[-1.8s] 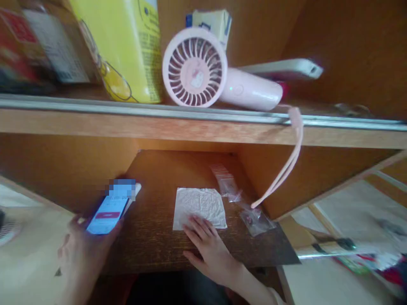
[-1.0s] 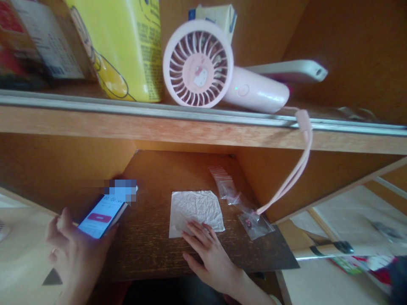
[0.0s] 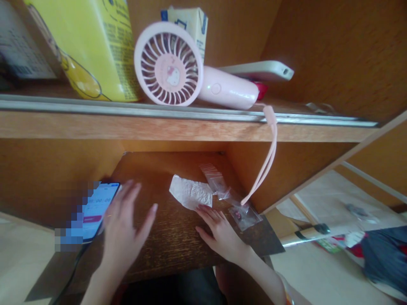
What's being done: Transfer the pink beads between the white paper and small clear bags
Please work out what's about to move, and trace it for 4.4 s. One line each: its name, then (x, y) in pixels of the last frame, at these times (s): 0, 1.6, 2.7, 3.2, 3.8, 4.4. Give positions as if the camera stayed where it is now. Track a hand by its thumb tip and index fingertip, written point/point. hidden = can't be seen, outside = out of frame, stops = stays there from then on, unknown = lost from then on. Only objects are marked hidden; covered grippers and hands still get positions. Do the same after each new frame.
white paper tissue: (191, 192) (176, 190) (179, 185) stops
small clear bag with pink and dark beads: (245, 217) (245, 217) (245, 217) (247, 220) (227, 195) (233, 199)
left hand: (151, 208)/(142, 184) (185, 190)/(185, 181) (189, 187)/(186, 175) stops
right hand: (200, 230)/(195, 211) (229, 197)/(228, 187) unknown

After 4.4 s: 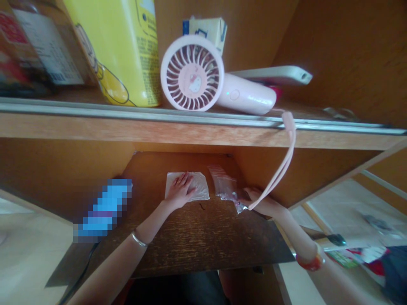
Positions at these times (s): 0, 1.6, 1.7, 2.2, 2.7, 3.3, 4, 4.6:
pink handheld fan with strap: (214, 85) (214, 85) (214, 85) (214, 85) (213, 96) (215, 96) (199, 94) (196, 85)
small clear bag with pink and dark beads: (240, 202) (235, 200) (229, 198) (232, 201) stops
left hand: (196, 188)/(193, 176) (218, 192)/(212, 177) (218, 193)/(213, 179) (214, 193)/(211, 178) (166, 185)/(187, 168) (112, 92)/(134, 77) (112, 89)/(113, 55) (111, 175)/(93, 116)
right hand: (239, 200)/(241, 192) (224, 187)/(224, 177) (222, 184)/(224, 172) (264, 181)/(229, 187) (406, 110)/(382, 87) (263, 97)/(248, 79) (250, 104)/(236, 77) (295, 165)/(309, 115)

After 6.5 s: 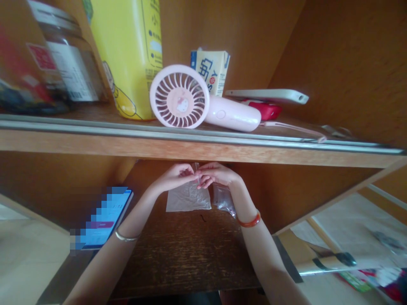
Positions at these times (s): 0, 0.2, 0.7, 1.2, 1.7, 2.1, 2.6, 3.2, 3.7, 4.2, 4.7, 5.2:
left hand: (198, 176)/(194, 179) (200, 178)/(193, 180) (199, 177)/(196, 179) (197, 167)/(196, 174) (197, 169)/(194, 176) (195, 170)/(194, 176) (197, 174)/(196, 178) (192, 167)/(192, 174) (186, 170)/(190, 169) (189, 174)/(191, 172) (187, 172)/(190, 174) unknown
right hand: (197, 175)/(195, 178) (197, 174)/(195, 179) (193, 172)/(193, 175) (194, 163)/(192, 173) (194, 166)/(191, 175) (196, 166)/(193, 176) (197, 170)/(194, 179) (190, 165)/(189, 173) (192, 171)/(195, 183) (190, 166)/(186, 178) (192, 168)/(191, 168) unknown

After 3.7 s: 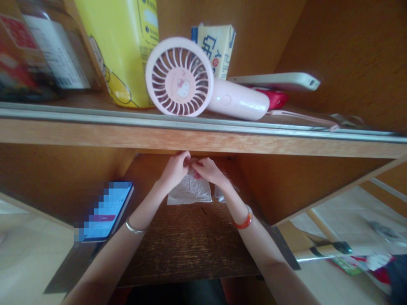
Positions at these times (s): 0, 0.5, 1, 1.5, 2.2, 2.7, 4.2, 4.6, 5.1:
small clear bag with pink and dark beads: (192, 168) (192, 169) (194, 168) (191, 173) (188, 179) (189, 177) (187, 164) (189, 160) (191, 160)
right hand: (192, 165)/(195, 176) (191, 159)/(186, 171) (193, 162)/(191, 161) unknown

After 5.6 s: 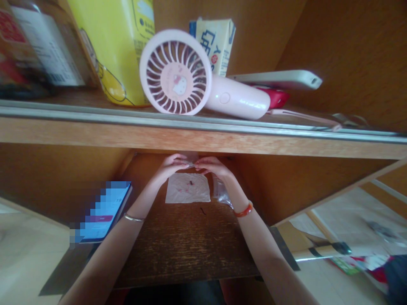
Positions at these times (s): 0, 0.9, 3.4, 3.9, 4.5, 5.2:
small clear bag with pink and dark beads: (190, 159) (187, 159) (161, 183) (158, 189) (157, 196) (157, 196)
left hand: (189, 166)/(188, 159) (190, 168)/(187, 158) (161, 199)/(156, 196) (159, 211)/(151, 205) (170, 190)/(163, 190) (228, 195)/(228, 191)
right hand: (196, 166)/(194, 165) (191, 169)/(190, 170) (179, 184)/(173, 184) (174, 192)/(166, 194) (182, 187)/(176, 187) (233, 189)/(230, 182)

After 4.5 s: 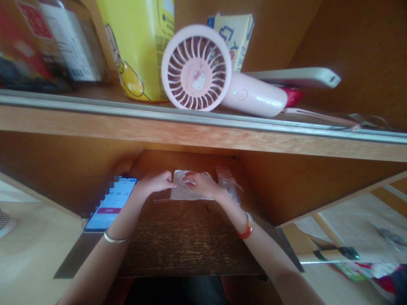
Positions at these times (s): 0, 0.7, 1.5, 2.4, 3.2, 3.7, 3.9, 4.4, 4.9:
small clear zip bag of beads: hidden (232, 190) (208, 164) (201, 163) stops
left hand: (175, 186)/(169, 186) (233, 194)/(233, 190) (210, 161)/(208, 161) (205, 164)/(196, 166) (206, 166)/(203, 172) (200, 159)/(198, 167) (199, 152)/(192, 162) (197, 147)/(191, 156) (198, 157)/(198, 157)
right hand: (187, 184)/(181, 183) (238, 188)/(235, 181) (210, 167)/(207, 168) (203, 161)/(200, 162) (201, 162)/(197, 167) (199, 156)/(195, 165) (199, 153)/(197, 162) (203, 150)/(206, 160) (204, 152)/(204, 161)

